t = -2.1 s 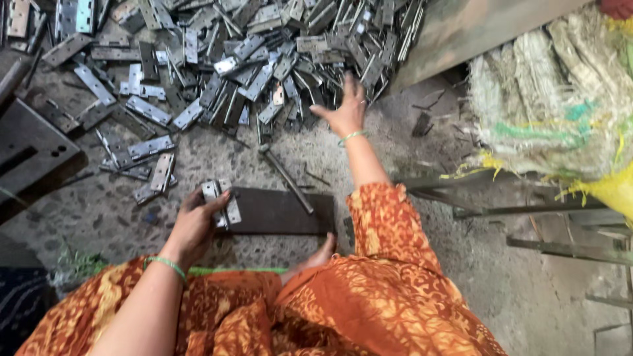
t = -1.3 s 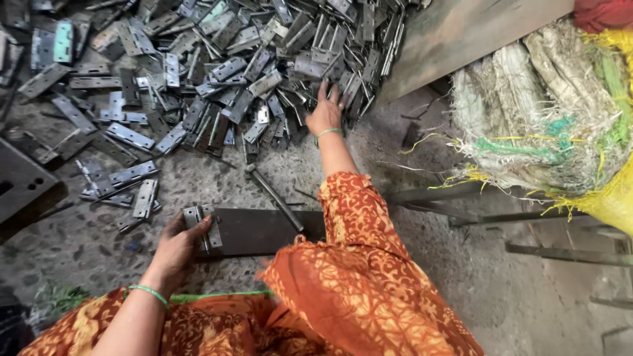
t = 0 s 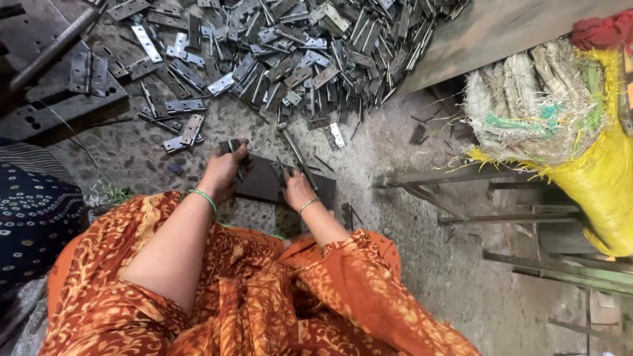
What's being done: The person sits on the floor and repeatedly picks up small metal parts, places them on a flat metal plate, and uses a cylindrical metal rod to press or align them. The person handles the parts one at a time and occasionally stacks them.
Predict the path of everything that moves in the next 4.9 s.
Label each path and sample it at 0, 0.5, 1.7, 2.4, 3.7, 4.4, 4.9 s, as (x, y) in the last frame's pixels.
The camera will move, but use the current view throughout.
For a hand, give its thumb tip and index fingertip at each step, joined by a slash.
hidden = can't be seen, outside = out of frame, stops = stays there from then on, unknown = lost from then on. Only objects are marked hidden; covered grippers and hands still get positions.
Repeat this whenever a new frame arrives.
stack of metal hinges: (234, 153) (232, 156) (231, 154) (240, 152) (230, 166) (234, 155) (233, 157)
dark steel hinge: (281, 173) (283, 170) (274, 148) (264, 165) hidden hidden hidden
left hand: (245, 144)/(245, 144) (245, 148)/(246, 148) (249, 149)/(245, 151) (261, 160)/(246, 150) (234, 151)/(237, 154) (246, 149)/(236, 144) (244, 147)/(237, 141)
right hand: (281, 187)/(283, 167) (285, 177)/(288, 171) (278, 156)/(280, 152) (274, 168)/(270, 167) (326, 140)/(330, 141) (276, 126)/(275, 122) (265, 108)/(282, 96)

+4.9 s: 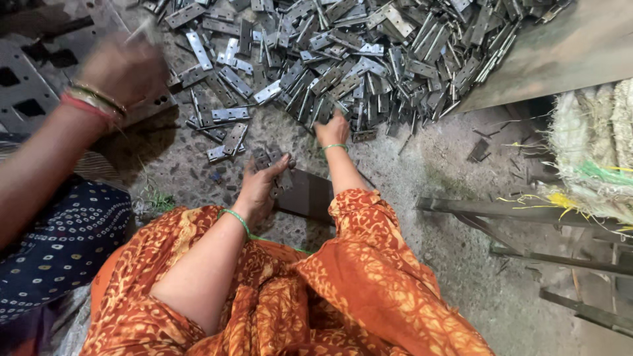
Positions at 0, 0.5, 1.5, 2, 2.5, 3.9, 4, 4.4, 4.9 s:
stack of metal hinges: (273, 170) (270, 164) (241, 146) (243, 145) (240, 154) (267, 165) (268, 163) (263, 159) (256, 154)
grey steel hinge: hidden (326, 146) (270, 141) (309, 143) (321, 172) (295, 179) (296, 177) (313, 167) (331, 158)
left hand: (284, 161)/(278, 153) (277, 152)/(267, 145) (255, 139)/(231, 142) (256, 141)/(248, 136) (247, 140)/(240, 134) (297, 177)/(278, 159) (297, 177)/(277, 158) (289, 164)/(263, 150) (278, 151)/(261, 145)
right hand: (311, 117)/(330, 106) (333, 131)/(326, 123) (288, 141)/(274, 122) (316, 145)/(312, 144) (327, 168)/(324, 166) (302, 186)/(297, 181) (302, 184)/(298, 180) (319, 176)/(312, 172) (331, 166)/(326, 166)

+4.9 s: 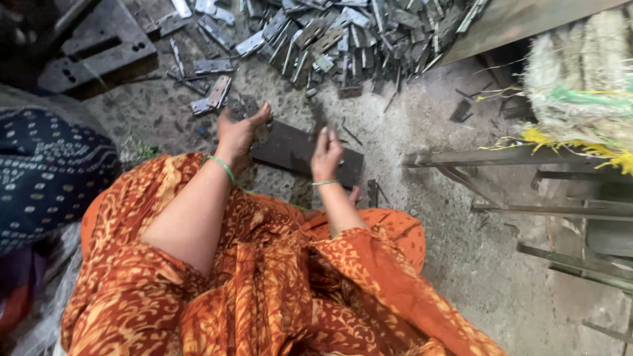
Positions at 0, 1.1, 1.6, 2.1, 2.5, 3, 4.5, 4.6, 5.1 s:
stack of metal hinges: (244, 110) (254, 118) (257, 115) (259, 116) (263, 118) (256, 120) (252, 125) stops
grey steel hinge: (319, 119) (280, 127) (284, 130) (286, 135) (291, 138) (304, 125) hidden hidden hidden
grey steel hinge: hidden hidden hidden hidden hidden hidden (339, 95) (338, 91) (309, 144)
left hand: (266, 106)/(249, 102) (282, 129)/(254, 107) (285, 129)/(260, 104) (281, 131)/(262, 107) (283, 136)/(269, 107) (272, 124)/(238, 109) (258, 116)/(264, 112) (255, 111)/(262, 107) (252, 101)/(263, 100)
right hand: (320, 126)/(315, 128) (287, 143)/(285, 135) (294, 142)/(288, 135) (299, 139)/(296, 133) (305, 142)/(298, 141) (315, 131)/(309, 129) (335, 95)/(333, 88) (335, 98)/(332, 96) (315, 141)/(316, 139)

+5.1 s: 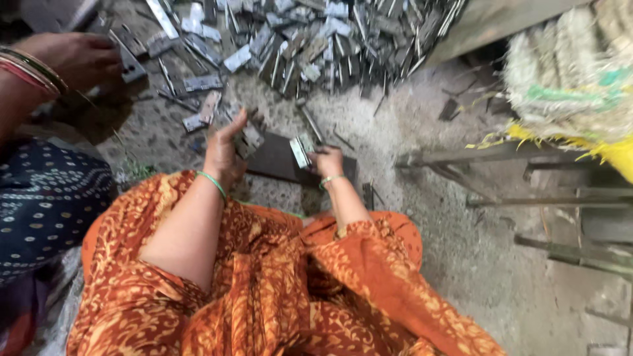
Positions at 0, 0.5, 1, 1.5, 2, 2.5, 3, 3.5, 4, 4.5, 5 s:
stack of metal hinges: (240, 133) (251, 131) (251, 136) (246, 130) (232, 123) (245, 132) (253, 127) (250, 132) (248, 133) (250, 137) (234, 125)
dark steel hinge: hidden hidden (294, 81) (301, 81) (303, 143) (300, 124) (284, 133) hidden hidden hidden hidden
grey steel hinge: hidden hidden hidden hidden hidden hidden hidden hidden (314, 62) (305, 106) (300, 144)
left hand: (243, 114)/(253, 112) (254, 121)/(258, 122) (236, 115)/(257, 115) (234, 109)/(252, 111) (228, 104)/(238, 105) (266, 129)/(258, 123) (276, 139)/(262, 118) (258, 121)/(260, 118) (255, 123)/(252, 104) (254, 118)/(253, 110) (237, 110)/(232, 102)
right hand: (307, 148)/(308, 146) (298, 104)/(294, 101) (279, 86)/(297, 79) (302, 75)/(299, 79) (307, 147)/(305, 145) (303, 137)/(304, 132) (301, 137)/(295, 141) (286, 124)/(285, 122) (299, 88)/(309, 67) (310, 99)/(308, 101) (307, 144)/(305, 141)

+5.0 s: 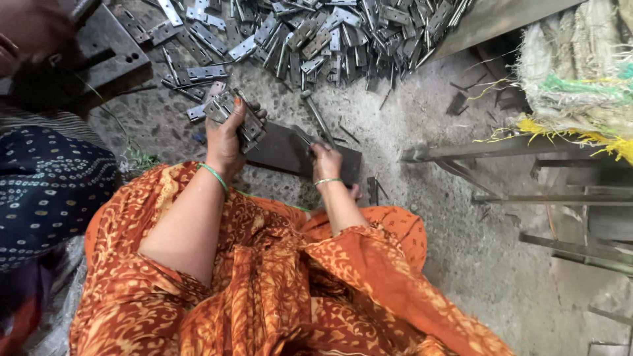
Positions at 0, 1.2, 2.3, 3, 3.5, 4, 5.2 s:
stack of metal hinges: (237, 119) (254, 119) (244, 129) (242, 123) (240, 118) (249, 123) (247, 119)
grey steel hinge: (305, 138) (293, 125) hidden hidden hidden hidden hidden
dark steel hinge: hidden hidden hidden (316, 82) (323, 94) (304, 147) (289, 141)
left hand: (240, 103)/(236, 95) (281, 128)/(269, 107) (260, 126)/(255, 116) (258, 120)/(253, 111) (257, 114)/(246, 99) (265, 120)/(261, 109) (275, 128)/(262, 115)
right hand: (312, 138)/(310, 136) (315, 132)/(308, 132) (300, 71)/(322, 70) (307, 88)/(318, 80) (328, 107)/(322, 107) (316, 135)/(309, 135) (285, 144)/(284, 134)

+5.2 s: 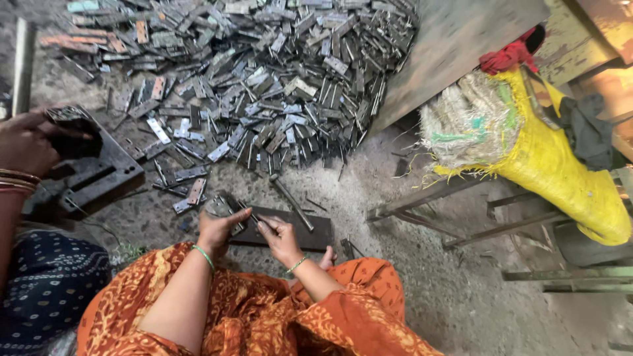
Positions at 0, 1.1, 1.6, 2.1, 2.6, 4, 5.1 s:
stack of metal hinges: (225, 209) (238, 217) (257, 248) (262, 226) (258, 235) stops
cylindrical metal rod with a head: (293, 203) (293, 203) (293, 203) (293, 203) (284, 201) (291, 218) (289, 202)
left hand: (249, 212)/(237, 204) (246, 210)/(245, 203) (271, 241)/(262, 235) (276, 234)/(260, 211) (272, 243)/(261, 223) (275, 242)/(262, 222) (278, 238)/(263, 219)
right hand: (260, 226)/(258, 217) (256, 238)/(258, 228) (270, 256)/(269, 245) (268, 239)/(265, 216) (291, 223)/(290, 210) (286, 244)/(287, 252) (298, 217)/(300, 210)

